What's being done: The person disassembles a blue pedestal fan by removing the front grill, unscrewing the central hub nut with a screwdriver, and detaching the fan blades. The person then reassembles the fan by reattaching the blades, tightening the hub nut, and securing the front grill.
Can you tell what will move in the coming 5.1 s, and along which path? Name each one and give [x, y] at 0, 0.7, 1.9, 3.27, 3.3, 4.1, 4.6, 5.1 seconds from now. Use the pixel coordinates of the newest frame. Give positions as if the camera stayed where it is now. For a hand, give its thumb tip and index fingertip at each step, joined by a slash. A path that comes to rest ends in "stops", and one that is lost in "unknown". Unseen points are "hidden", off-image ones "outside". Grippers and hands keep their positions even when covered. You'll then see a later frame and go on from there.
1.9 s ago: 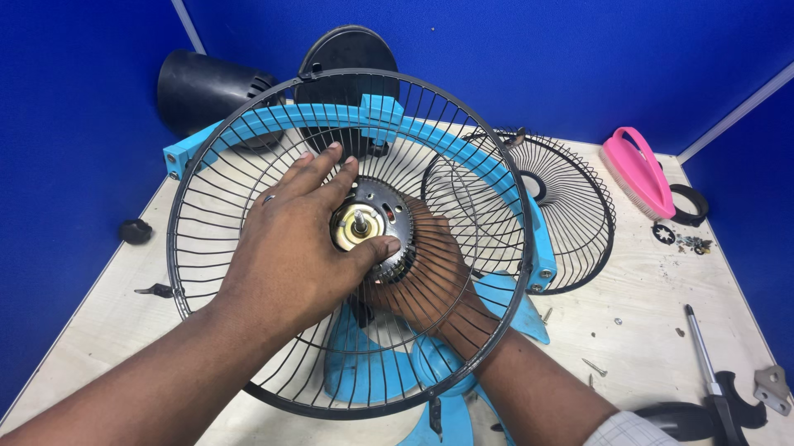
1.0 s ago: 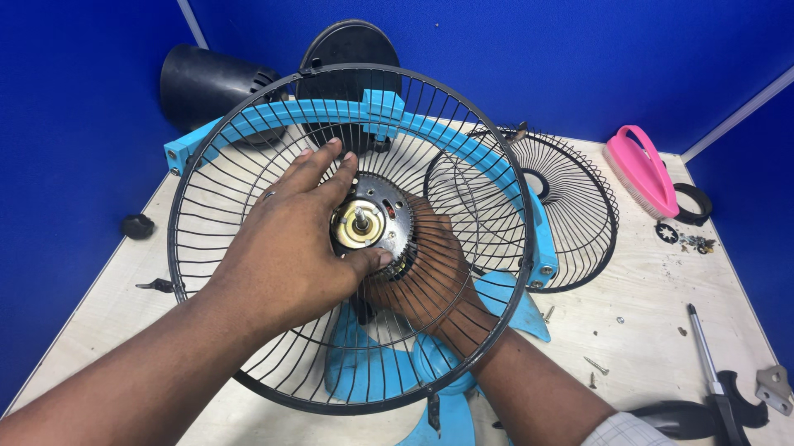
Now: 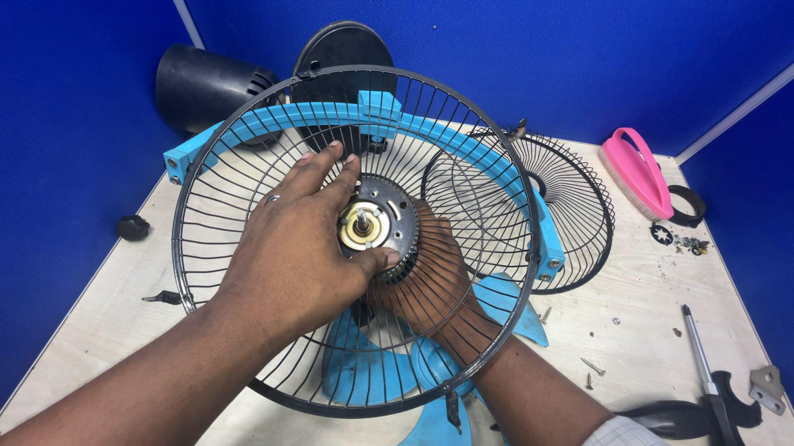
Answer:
left hand: [381, 259]/[345, 162] [389, 254]/[341, 160] [390, 257]/[344, 161] [376, 234]/[379, 199] [374, 232]/[378, 200] [370, 233]/[376, 204] [365, 232]/[375, 207] [369, 230]/[377, 200]
right hand: [357, 281]/[379, 220] [354, 278]/[387, 209] [347, 271]/[368, 214] [358, 273]/[386, 213] [359, 272]/[384, 213] [393, 286]/[421, 224] [488, 239]/[476, 226] [621, 146]/[643, 135]

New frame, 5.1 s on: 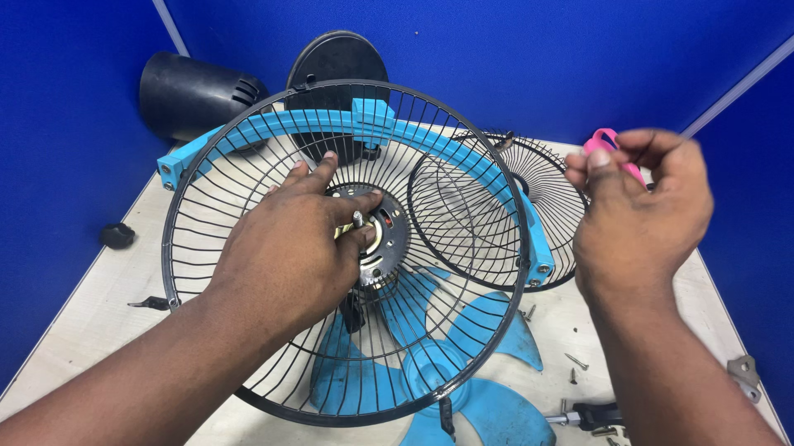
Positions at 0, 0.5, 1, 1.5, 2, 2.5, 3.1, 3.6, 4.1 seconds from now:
left hand: [363, 234]/[369, 205] [367, 231]/[367, 203] [363, 234]/[362, 206] [373, 249]/[364, 197] [371, 255]/[360, 205] [376, 254]/[363, 199] [376, 254]/[365, 202] [371, 244]/[371, 194] [370, 247]/[371, 196]
right hand: [601, 149]/[622, 138] [403, 206]/[397, 209] [401, 220]/[400, 209] [398, 228]/[395, 214] [400, 224]/[401, 216] [396, 233]/[394, 215] [386, 230]/[387, 223] [377, 230]/[403, 242] [426, 207]/[406, 197]

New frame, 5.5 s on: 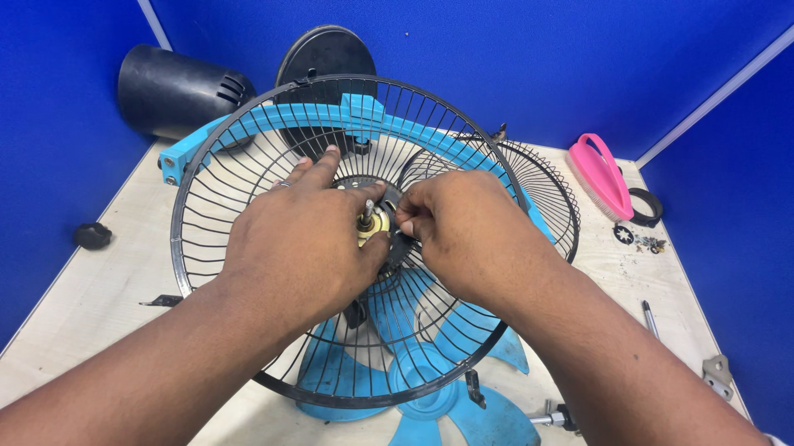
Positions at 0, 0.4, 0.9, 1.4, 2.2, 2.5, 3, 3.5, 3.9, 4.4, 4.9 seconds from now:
black wire fan grill with metal hub plate: [351, 239] [352, 239] [350, 239] [352, 242] [352, 239] [345, 236] [337, 226] [336, 223] [324, 223] [325, 226] [328, 230]
black-handled screwdriver: [558, 418] [558, 418] [558, 418] [558, 418] [558, 418] [558, 418] [558, 418] [558, 418] [584, 418] [573, 418] [661, 357]
left hand: [372, 240]/[372, 194] [378, 237]/[371, 192] [373, 241]/[372, 191] [371, 240]/[370, 190] [372, 242]/[369, 193] [369, 245]/[369, 188] [375, 245]/[376, 186] [373, 249]/[371, 192] [366, 247]/[356, 191] [373, 248]/[362, 190] [378, 247]/[374, 185]
right hand: [416, 222]/[405, 221] [390, 221]/[395, 220] [393, 215]/[411, 222] [385, 221]/[413, 230] [383, 240]/[427, 231] [421, 250]/[442, 245] [593, 296]/[587, 300] [581, 390]/[578, 389] [599, 415]/[609, 395] [586, 382]/[609, 393] [695, 346]/[743, 269]

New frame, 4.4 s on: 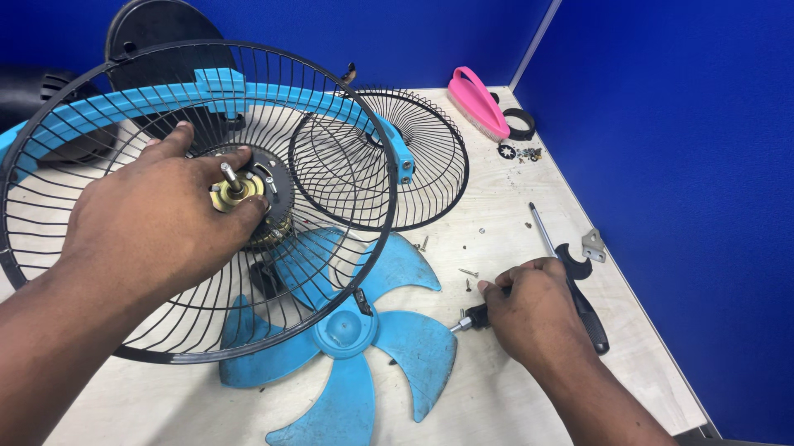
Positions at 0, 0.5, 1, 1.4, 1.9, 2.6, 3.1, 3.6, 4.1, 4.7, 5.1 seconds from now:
black wire fan grill with metal hub plate: [202, 198] [205, 202] [213, 205] [216, 211] [219, 213] stops
black-handled screwdriver: [479, 316] [514, 239] [487, 44] outside [280, 17] [204, 11] outside outside outside outside outside
left hand: [256, 209]/[236, 157] [260, 206]/[245, 149] [256, 204]/[242, 152] [252, 209]/[236, 161] [252, 208]/[242, 161] [269, 201]/[236, 167] [269, 202]/[238, 174] [268, 202]/[240, 168] [267, 205]/[235, 174] stops
right hand: [482, 283]/[505, 289] [539, 224]/[560, 152] [505, 51]/outside [319, 4]/outside [315, 25]/outside [281, 67]/outside [178, 34]/outside outside outside outside outside

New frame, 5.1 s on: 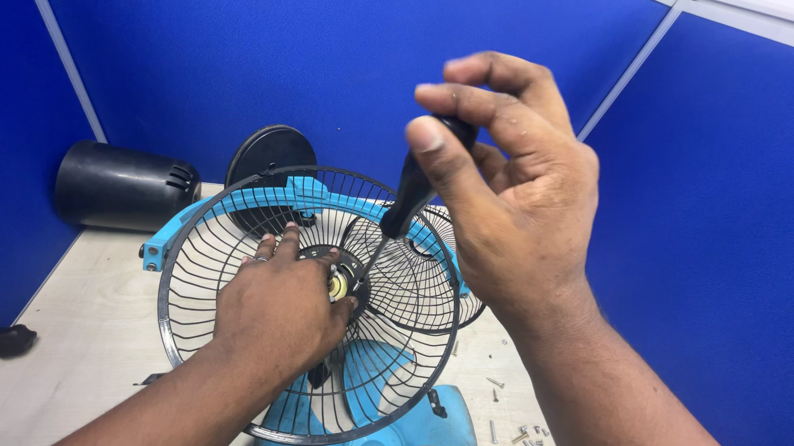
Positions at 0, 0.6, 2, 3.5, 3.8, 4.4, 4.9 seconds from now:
black-handled screwdriver: [406, 203] [400, 208] [403, 199] [408, 202] [416, 219] [412, 205] [417, 211]
right hand: [425, 135]/[423, 108] [407, 143]/[399, 70] [433, 145]/[426, 101] [432, 151]/[425, 89] [426, 151]/[428, 84] [399, 151]/[433, 47] [395, 180]/[446, 85]

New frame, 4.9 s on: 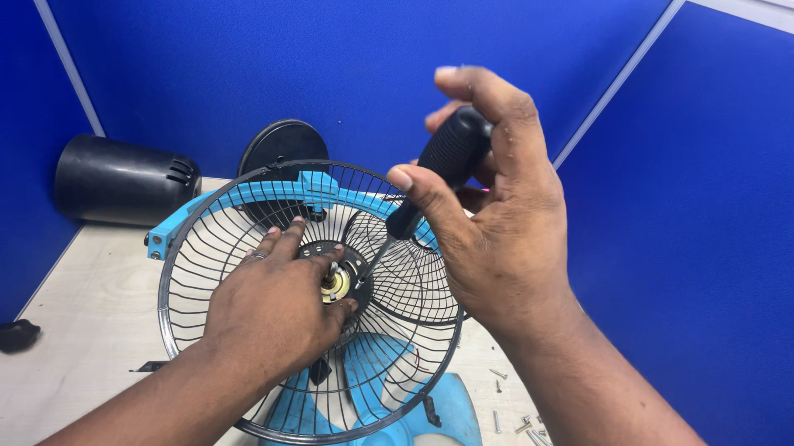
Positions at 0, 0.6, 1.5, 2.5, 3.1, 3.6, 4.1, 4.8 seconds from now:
right hand: [394, 174]/[446, 76] [420, 164]/[450, 39] [403, 180]/[439, 78] [447, 146]/[452, 126] [415, 170]/[461, 135] [453, 164]/[450, 131] [430, 166]/[461, 110] [422, 146]/[448, 127]

